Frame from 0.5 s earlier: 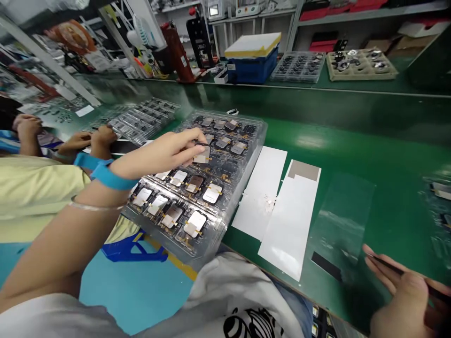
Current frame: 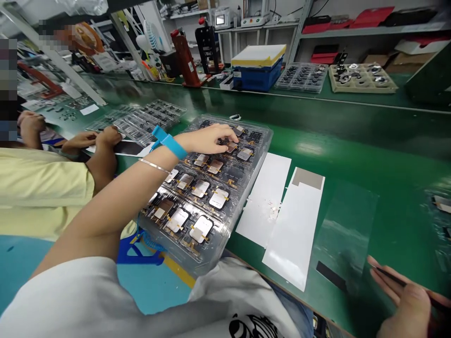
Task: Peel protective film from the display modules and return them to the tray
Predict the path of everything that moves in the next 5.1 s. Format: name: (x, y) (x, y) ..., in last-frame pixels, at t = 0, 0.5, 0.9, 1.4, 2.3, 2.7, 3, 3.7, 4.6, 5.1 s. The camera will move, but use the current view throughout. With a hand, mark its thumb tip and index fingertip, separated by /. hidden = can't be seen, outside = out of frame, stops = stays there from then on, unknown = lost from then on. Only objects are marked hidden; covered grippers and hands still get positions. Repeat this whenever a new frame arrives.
black tweezers with wrapped grip: hidden (442, 306) (450, 320) (450, 336) outside outside outside outside outside outside
small display module: (231, 146) (226, 152) (332, 321) (345, 308) (337, 280) (329, 281) (331, 278) (335, 275) (333, 274) (332, 273)
left hand: (230, 150)/(237, 144) (233, 155)/(224, 155) (327, 325)/(330, 336) (344, 306)/(347, 308) (334, 284)/(325, 282) (336, 284)/(357, 286) (336, 282)/(358, 272) (340, 282)/(362, 262) (339, 283)/(357, 258) (337, 281)/(353, 257)

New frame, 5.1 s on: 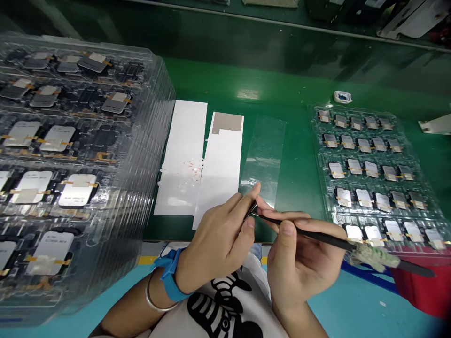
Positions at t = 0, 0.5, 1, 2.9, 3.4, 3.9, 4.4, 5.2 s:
black tweezers with wrapped grip: (337, 242) (335, 240) (336, 243) hidden (324, 197) (328, 207) (323, 217) (342, 223)
small display module: (251, 208) (250, 208) (251, 207) (99, 136) stops
small display module: (116, 102) (116, 102) (116, 102) (116, 102) (102, 97) (224, 282) (268, 237) (267, 232)
left hand: (251, 215)/(264, 186) (250, 215)/(263, 186) (248, 214)/(263, 187) (95, 110)/(110, 106) (106, 99)/(104, 90) (186, 301)/(217, 275) (264, 237)/(269, 235) (260, 234)/(268, 230)

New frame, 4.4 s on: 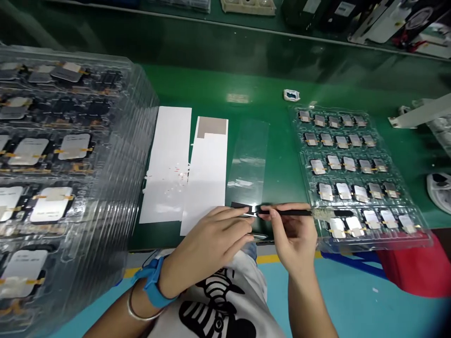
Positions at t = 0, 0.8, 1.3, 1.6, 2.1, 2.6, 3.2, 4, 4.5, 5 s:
black tweezers with wrapped grip: (304, 212) (321, 217) (302, 213) (301, 212) (302, 213) (298, 217) (321, 253) (310, 244) (313, 252) (310, 250)
small display module: (255, 236) (254, 231) (252, 233) (253, 232) (252, 230) (241, 213) (234, 217) (233, 212) stops
left hand: (251, 236)/(256, 234) (247, 233)/(254, 229) (245, 233)/(249, 233) (246, 232)/(248, 231) (247, 233)/(249, 229) (233, 218)/(231, 226) (233, 220)/(252, 194) (234, 220)/(248, 186) stops
right hand: (271, 212)/(277, 211) (291, 211)/(299, 212) (269, 214)/(275, 212) (269, 212)/(273, 212) (269, 212)/(274, 212) (288, 214)/(289, 217) (269, 234)/(285, 238) (262, 224)/(273, 227) (261, 227)/(276, 230) (254, 228)/(269, 231)

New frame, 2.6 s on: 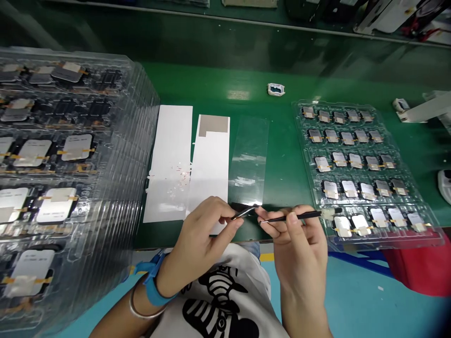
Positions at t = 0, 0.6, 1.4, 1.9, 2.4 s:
black tweezers with wrapped grip: (303, 216) (329, 254) (317, 245) (320, 253) (317, 251)
left hand: (236, 217)/(234, 225) (236, 219)/(255, 193) (237, 220)/(251, 185) stops
right hand: (292, 213)/(294, 216) (274, 234)/(290, 239) (266, 224)/(278, 227) (265, 226)/(280, 230) (258, 228)/(274, 231)

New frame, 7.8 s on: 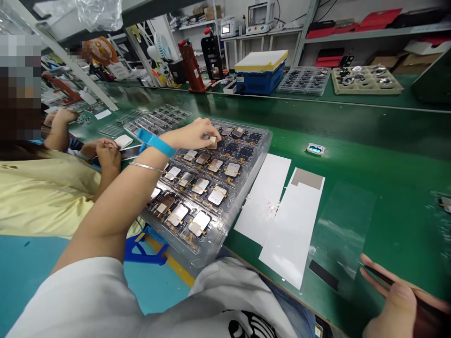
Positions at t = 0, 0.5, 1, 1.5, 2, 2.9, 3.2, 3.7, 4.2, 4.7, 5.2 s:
black tweezers with wrapped grip: hidden hidden (409, 318) outside outside outside outside outside outside outside outside
small display module: (212, 143) (255, 222) (344, 280) (334, 298) (340, 318) (339, 316) (337, 298) (322, 275) (331, 275) (331, 276) (332, 279)
clear sheet with black stickers: (342, 235) (342, 235) (342, 235) (342, 235) (340, 228) (348, 227) stops
left hand: (214, 142)/(218, 142) (243, 225)/(247, 222) (348, 278)/(322, 277) (335, 301)/(346, 301) (325, 303)/(327, 313) (325, 303)/(327, 306) (330, 296)/(332, 300) (326, 281)/(345, 276) (339, 287)/(355, 260) (336, 281)/(355, 258) (334, 282)/(356, 261)

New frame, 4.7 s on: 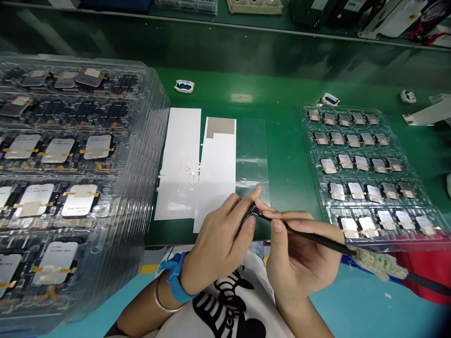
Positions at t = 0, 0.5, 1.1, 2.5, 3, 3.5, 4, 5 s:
black tweezers with wrapped grip: (342, 249) (339, 256) (343, 256) (194, 173) (239, 151) (241, 153) (243, 153) (309, 198)
small display module: (249, 212) (250, 214) (248, 215) outside outside outside outside hidden
small display module: outside outside outside outside outside outside outside (262, 228)
left hand: (252, 215)/(263, 186) (250, 218)/(264, 189) (250, 215)/(263, 190) outside outside outside outside (258, 232)/(262, 229)
right hand: (275, 222)/(292, 227) (271, 227)/(289, 233) (277, 228)/(295, 233) (209, 160)/(201, 163) (216, 152)/(217, 151) (215, 155)/(215, 155) (217, 157)/(218, 159) (275, 202)/(285, 199)

